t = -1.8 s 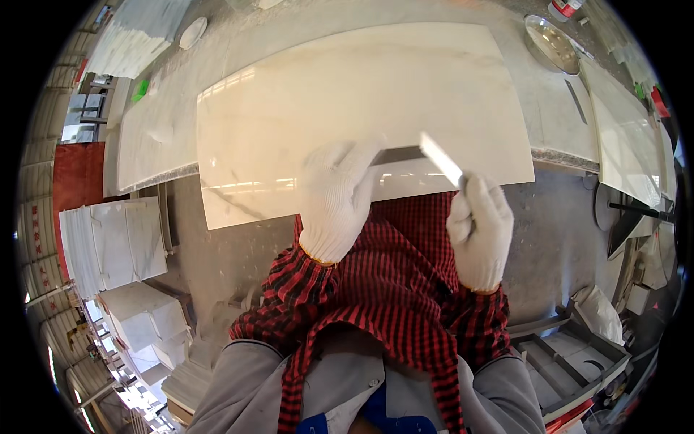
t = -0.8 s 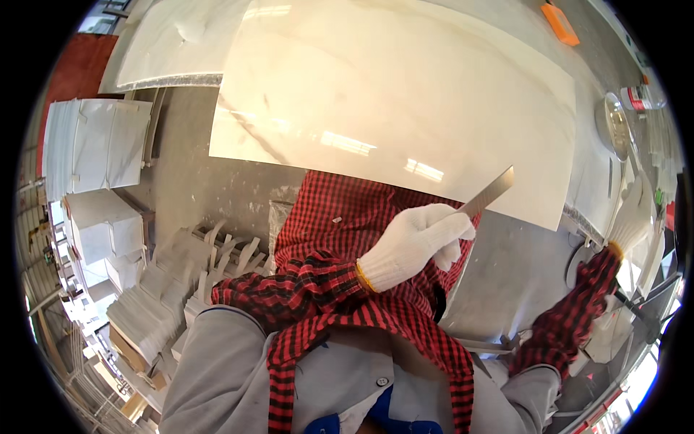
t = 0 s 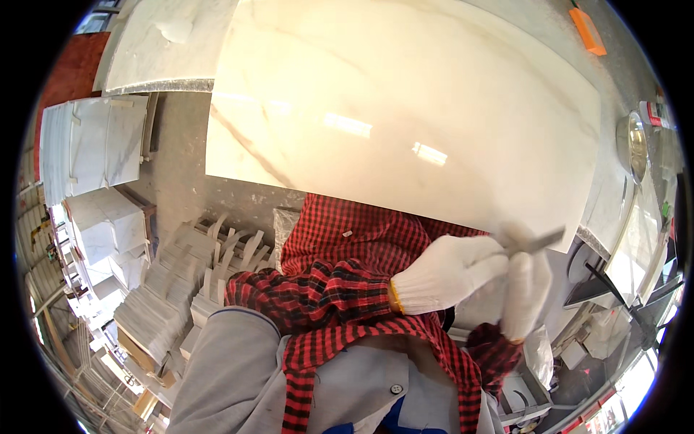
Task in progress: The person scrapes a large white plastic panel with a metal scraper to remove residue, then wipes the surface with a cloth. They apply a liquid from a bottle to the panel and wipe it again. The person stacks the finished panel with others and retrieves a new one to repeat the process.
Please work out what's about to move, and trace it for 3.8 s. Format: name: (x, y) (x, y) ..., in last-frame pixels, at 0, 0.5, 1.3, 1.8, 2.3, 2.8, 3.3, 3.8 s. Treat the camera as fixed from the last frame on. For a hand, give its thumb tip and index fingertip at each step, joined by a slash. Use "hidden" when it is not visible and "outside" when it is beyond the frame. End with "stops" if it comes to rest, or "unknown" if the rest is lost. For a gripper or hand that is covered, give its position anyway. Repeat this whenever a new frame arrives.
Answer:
metal scraper blade: (536, 243) (588, 228) (516, 226) (391, 205) (412, 139) (395, 123) (403, 131) (395, 124)
left hand: (500, 261)/(495, 273) (430, 180)/(438, 132) (223, 96)/(220, 99) (230, 94)/(232, 93) stops
right hand: (536, 246)/(522, 232) (584, 224)/(566, 210) (495, 236)/(487, 218) (403, 234)/(405, 210) (419, 171)/(430, 140) (404, 160)/(411, 129) (400, 158)/(412, 124) (398, 156)/(406, 121)

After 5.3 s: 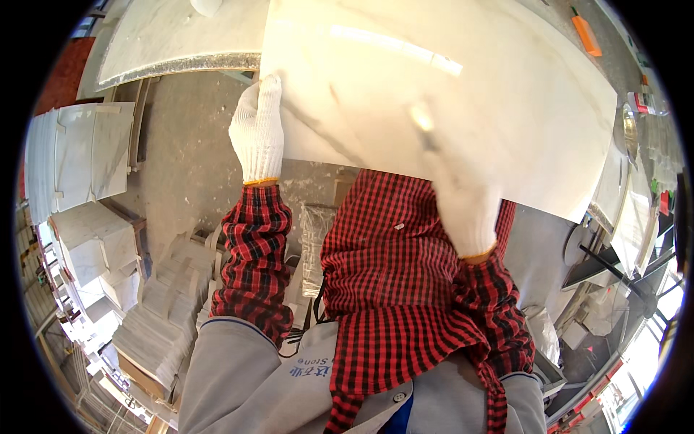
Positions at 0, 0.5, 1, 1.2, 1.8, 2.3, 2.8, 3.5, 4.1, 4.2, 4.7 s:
metal scraper blade: (424, 125) (397, 93) (412, 43) (415, 46) (418, 52) (442, 95) (456, 57) (509, 166) (474, 145) (517, 134) (451, 128)
left hand: (271, 80)/(267, 85) (270, 81)/(265, 87) (273, 80)/(268, 84) (273, 80)/(269, 86) (274, 78)/(269, 84) (271, 81)/(266, 86) (269, 82)/(263, 86) (264, 79)/(262, 81) (261, 79)/(257, 82) (260, 80)/(257, 83) (257, 84)/(253, 85)
right hand: (432, 157)/(432, 127) (415, 120)/(415, 89) (422, 75)/(427, 49) (424, 76)/(428, 50) (418, 85)/(422, 61) (449, 130)/(455, 103) (455, 90)/(461, 68) (503, 196)/(512, 174) (482, 168)/(484, 141) (511, 160)/(520, 139) (474, 149)/(470, 135)

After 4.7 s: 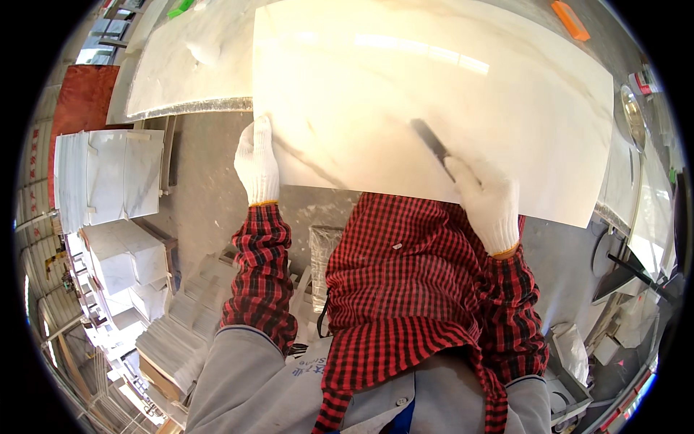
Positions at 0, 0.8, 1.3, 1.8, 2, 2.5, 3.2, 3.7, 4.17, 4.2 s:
large glossy white panel: (439, 100) (436, 108) (428, 120) stops
metal scraper blade: (432, 144) (534, 111) (532, 111) (533, 116) (533, 116) (603, 175) (599, 241) (595, 225) (569, 190) (567, 188)
left hand: (261, 120)/(261, 121) (263, 121)/(262, 125) (343, 148)/(335, 103) (413, 167)/(437, 126) (410, 173)/(432, 136) (407, 163)/(434, 125) (484, 300)/(494, 280) (266, 156)/(246, 132) (233, 133)/(230, 145) (236, 131)/(233, 144)
right hand: (454, 162)/(452, 150) (532, 139)/(532, 128) (535, 143)/(533, 135) (535, 147)/(535, 140) (535, 147)/(535, 139) (594, 198)/(593, 190) (592, 257)/(589, 248) (587, 243)/(587, 234) (570, 215)/(569, 205) (571, 213)/(569, 202)

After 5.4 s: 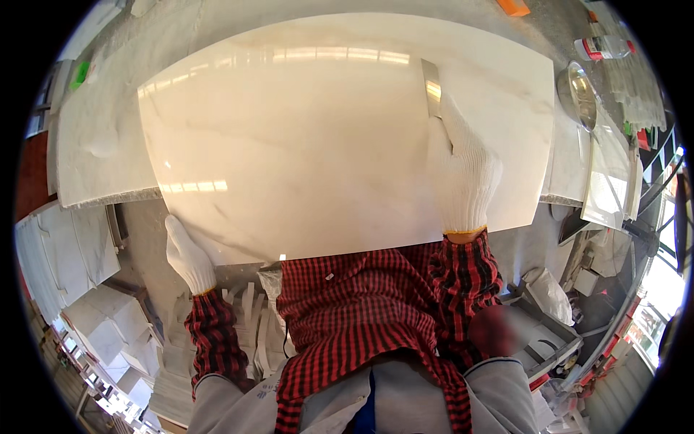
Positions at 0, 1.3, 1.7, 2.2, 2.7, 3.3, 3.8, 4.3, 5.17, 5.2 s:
large glossy white panel: (352, 130) (335, 116) (361, 107) (354, 128) (350, 125) (350, 128) (348, 126) (349, 129) (353, 124) (355, 122)
metal scraper blade: (433, 89) (436, 98) (448, 104) (450, 128) (425, 92) (426, 88) (413, 77) (426, 94) (261, 157) (247, 173)
left hand: (169, 218)/(183, 212) (195, 203)/(212, 202) (193, 198)/(202, 195) (170, 213)/(186, 209) stops
right hand: (440, 132)/(442, 100) (442, 127)/(446, 106) (436, 117)/(432, 93) (454, 163)/(460, 136) (424, 125)/(431, 92) (424, 119)/(432, 83) (418, 116)/(425, 90) (423, 124)/(427, 90) (299, 172)/(303, 146) (285, 188)/(288, 161)

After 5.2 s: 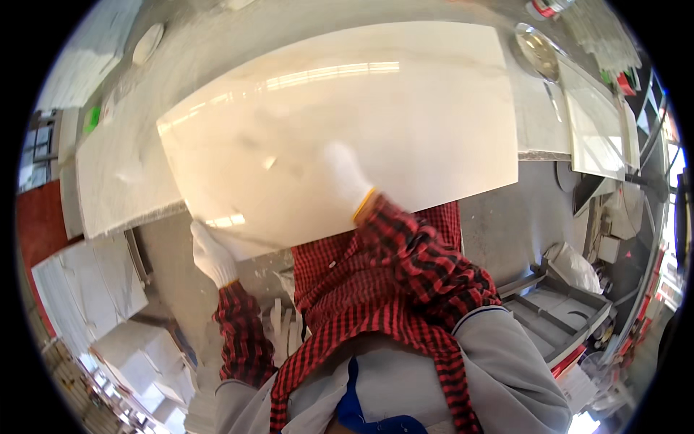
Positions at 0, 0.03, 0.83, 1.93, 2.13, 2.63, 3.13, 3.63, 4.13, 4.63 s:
large glossy white panel: (347, 128) (349, 126) (355, 131) (350, 122) (346, 118) (367, 124) (416, 129) (416, 129) (393, 130) (373, 133)
metal scraper blade: (271, 163) (261, 177) (458, 94) (487, 196) (443, 193) (522, 170) (456, 199) (456, 227) (526, 174) (541, 146)
left hand: (195, 219)/(208, 218) (195, 220)/(206, 219) (190, 225)/(196, 222) (184, 219)/(190, 217) (180, 216)/(187, 216) (207, 222)/(189, 218) (472, 218)/(464, 215) (466, 238)/(457, 239) (438, 204)/(441, 210) (428, 210)/(431, 215)
right hand: (305, 171)/(305, 150) (295, 185)/(295, 164) (455, 129)/(453, 114) (494, 214)/(497, 209) (461, 216)/(461, 207) (530, 197)/(525, 188) (481, 225)/(479, 210) (482, 232)/(479, 220) (538, 193)/(532, 187) (553, 166)/(545, 161)

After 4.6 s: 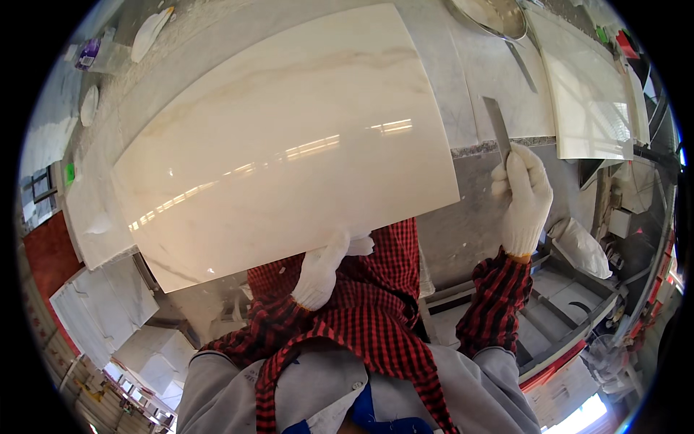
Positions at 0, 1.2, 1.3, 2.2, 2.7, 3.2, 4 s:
metal scraper blade: (498, 128) (502, 32) (495, 28) hidden hidden hidden hidden
white wiping cloth: (150, 35) (150, 35) (150, 35) (150, 35) (150, 35) (144, 42) (263, 28)
left hand: (340, 230)/(358, 229) (384, 269)/(387, 275) (381, 267)/(386, 274) (311, 272)/(312, 289) (175, 297)/(156, 290) (127, 241)/(112, 247) (106, 235)/(94, 236)
right hand: (515, 156)/(506, 147) (531, 46)/(523, 50) (524, 41)/(517, 49) (522, 41)/(527, 24) (342, 138)/(341, 112) (177, 30)/(159, 24) (294, 60)/(286, 37)

